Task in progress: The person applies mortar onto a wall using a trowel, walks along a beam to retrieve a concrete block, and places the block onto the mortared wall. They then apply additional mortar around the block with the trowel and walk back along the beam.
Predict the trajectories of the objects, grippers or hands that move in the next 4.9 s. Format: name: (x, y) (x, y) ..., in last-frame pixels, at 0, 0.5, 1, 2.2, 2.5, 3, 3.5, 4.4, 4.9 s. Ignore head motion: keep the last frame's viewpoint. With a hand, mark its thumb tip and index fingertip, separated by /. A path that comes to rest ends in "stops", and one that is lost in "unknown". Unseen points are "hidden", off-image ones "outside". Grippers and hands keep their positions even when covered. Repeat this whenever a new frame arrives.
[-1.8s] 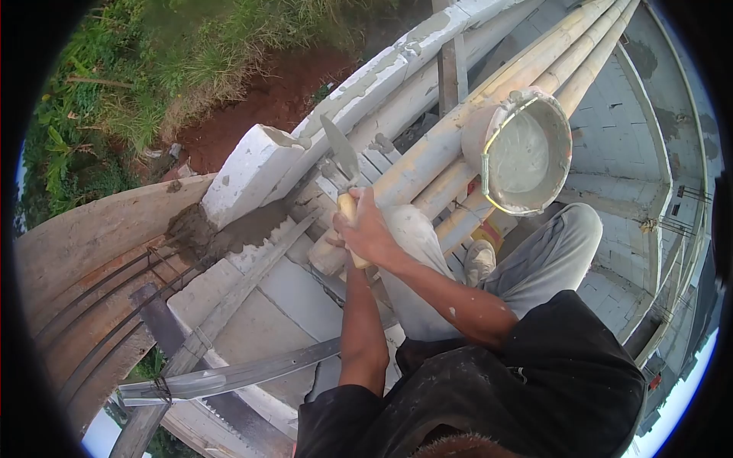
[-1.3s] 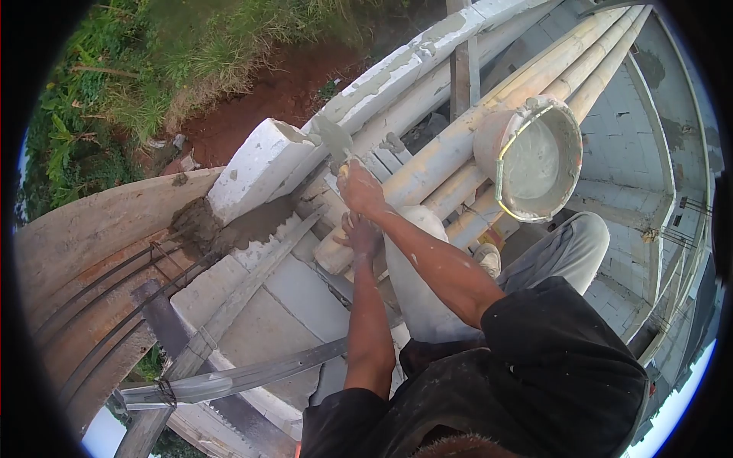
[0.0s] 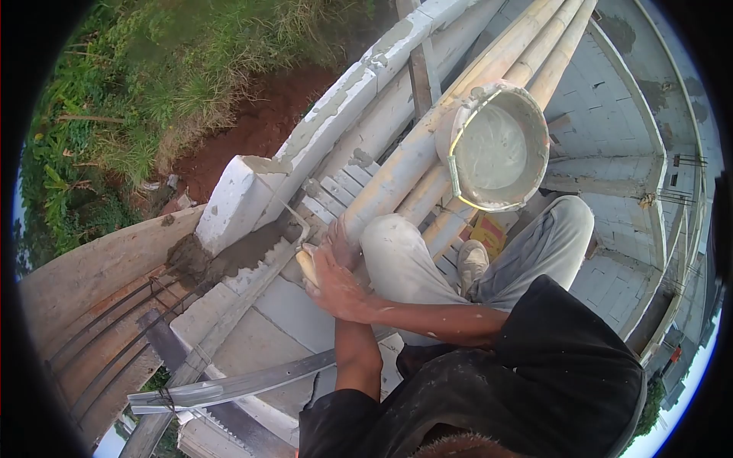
trowel with wooden handle: (297, 222) (553, 142) (513, 161) (538, 190) (538, 190) (538, 190) (538, 190) hidden hidden
right hand: (311, 283)/(313, 250) (584, 176)/(585, 154) (544, 180)/(538, 165) (595, 422)/(597, 397) (617, 439)/(616, 419) outside outside outside outside

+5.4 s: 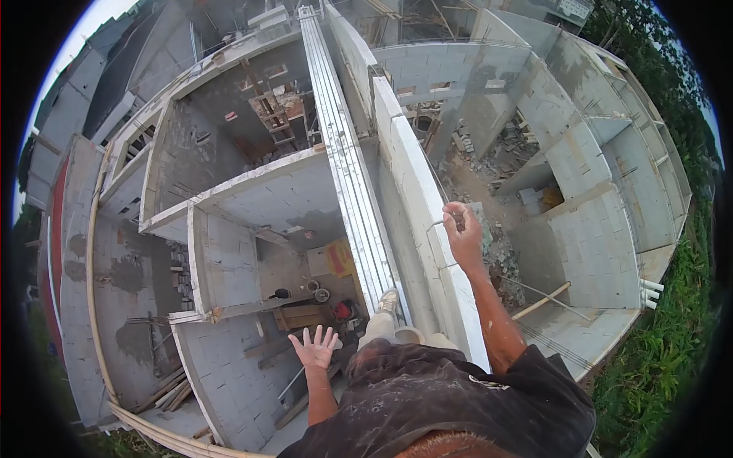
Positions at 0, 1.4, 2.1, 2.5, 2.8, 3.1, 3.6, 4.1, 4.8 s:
right hand: (447, 216)/(449, 207) (357, 58)/(362, 54) (358, 37)/(362, 35) (345, 14)/(349, 13) (332, 5)/(335, 5) (337, 7)/(341, 6) outside outside outside

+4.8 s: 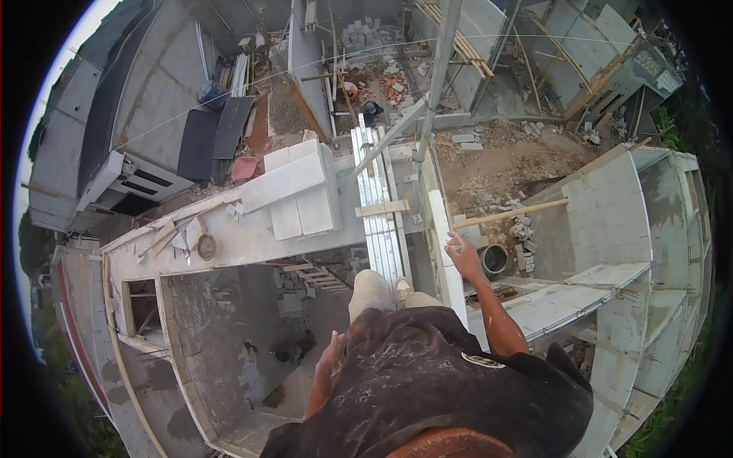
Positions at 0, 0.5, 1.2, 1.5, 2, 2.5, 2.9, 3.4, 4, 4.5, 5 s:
long light-grey concrete block: (283, 182) (283, 182) (283, 182) (283, 182) (295, 186) (277, 181) (285, 185) (288, 172) (269, 183) (263, 190) (267, 183)
left hand: (333, 327)/(343, 328) (311, 245)/(332, 252) (299, 233)/(314, 233) (314, 210)/(329, 212) (305, 199)/(313, 204) (298, 194)/(307, 204) (306, 192)/(317, 201) (308, 190)/(323, 200) (268, 207)/(283, 202) (348, 245)/(359, 253) (400, 232)/(394, 219)
right hand: (448, 247)/(451, 233) (394, 181)/(395, 169) (323, 140)/(320, 135) (318, 150)/(317, 145) (316, 168)/(320, 161) (306, 170)/(310, 160) (302, 167)/(315, 163) (306, 155)/(321, 159) (285, 162)/(259, 170) (270, 168)/(251, 182) (274, 172)/(254, 183)

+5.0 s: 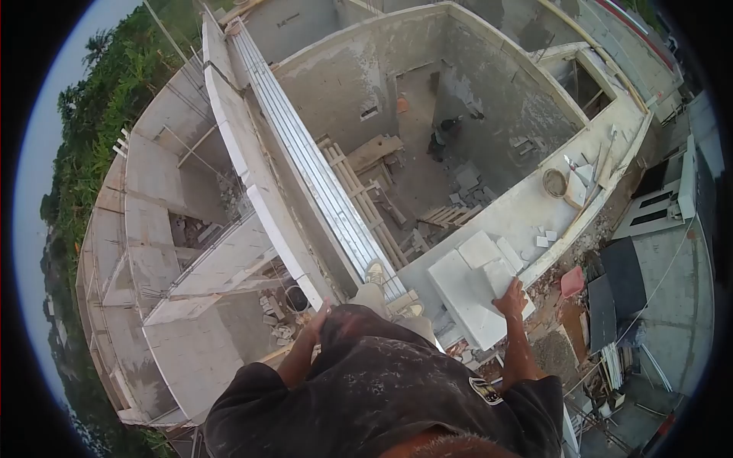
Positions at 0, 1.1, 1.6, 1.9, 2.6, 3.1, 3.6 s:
long light-grey concrete block: (502, 286) (435, 271) (381, 239) (380, 232) (378, 203) (323, 146) (295, 101)
left hand: (325, 294)/(344, 304) (192, 266)/(203, 264) (166, 292)/(175, 292) (138, 321)/(147, 320) (122, 236)/(130, 241) (134, 173)/(139, 182) (131, 146)/(134, 158)
right hand: (495, 303)/(513, 280) (453, 288)/(473, 263) (401, 256)/(415, 229) (393, 251)/(406, 224) (385, 215)/(395, 201) (330, 156)/(346, 138) (294, 109)/(308, 94)

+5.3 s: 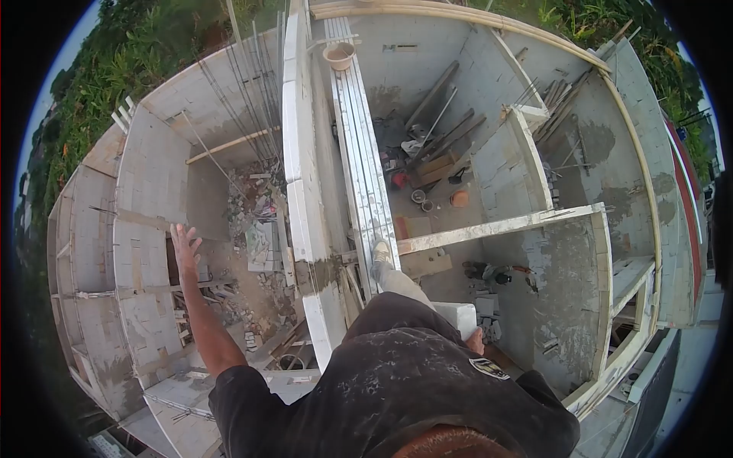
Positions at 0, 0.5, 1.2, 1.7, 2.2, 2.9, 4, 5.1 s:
long light-grey concrete block: (457, 318) (439, 225) (415, 122) (395, 74) (392, 31) (375, 6) outside outside
left hand: (177, 226)/(174, 227) (198, 157)/(190, 170) (247, 11)/(240, 23) outside outside outside outside outside
right hand: (470, 331)/(477, 326) (460, 252)/(468, 249) (428, 129)/(436, 129) (414, 75)/(418, 79) (387, 33)/(406, 31) (377, 6)/(388, 4) outside outside

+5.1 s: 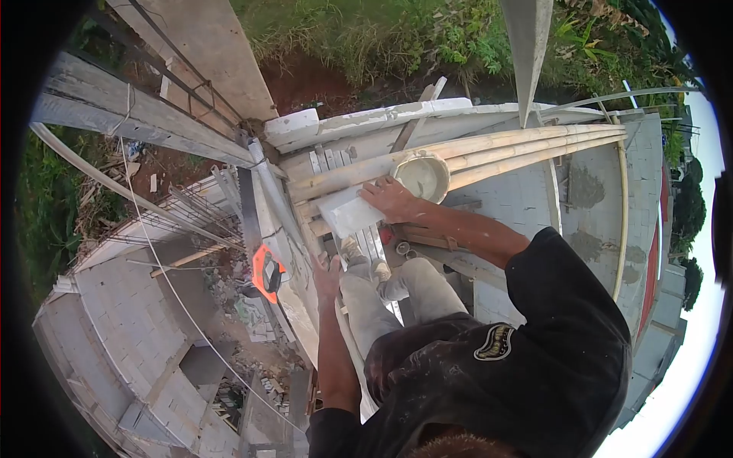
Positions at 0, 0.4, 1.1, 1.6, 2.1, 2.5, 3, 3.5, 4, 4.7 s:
long light-grey concrete block: (354, 211) (348, 202) (386, 151) (401, 132) (389, 136) (397, 145) (396, 99) (394, 104) (393, 109) (387, 108)
left hand: (336, 258)/(310, 249) (309, 232)/(313, 237) (356, 198)/(337, 175) (360, 180)/(350, 160) (374, 168)/(364, 151) (387, 152)/(386, 135) (379, 98)/(383, 83) (375, 104)/(377, 87) (374, 108)/(376, 91) (360, 113)/(360, 90)
right hand: (386, 214)/(363, 192) (386, 212)/(361, 189) (441, 134)/(423, 108) (436, 119)/(418, 94) (428, 97)/(408, 96) (460, 123)/(442, 110) (450, 95)/(439, 80) (437, 98)/(429, 82) (435, 99)/(427, 86) (432, 102)/(425, 87)

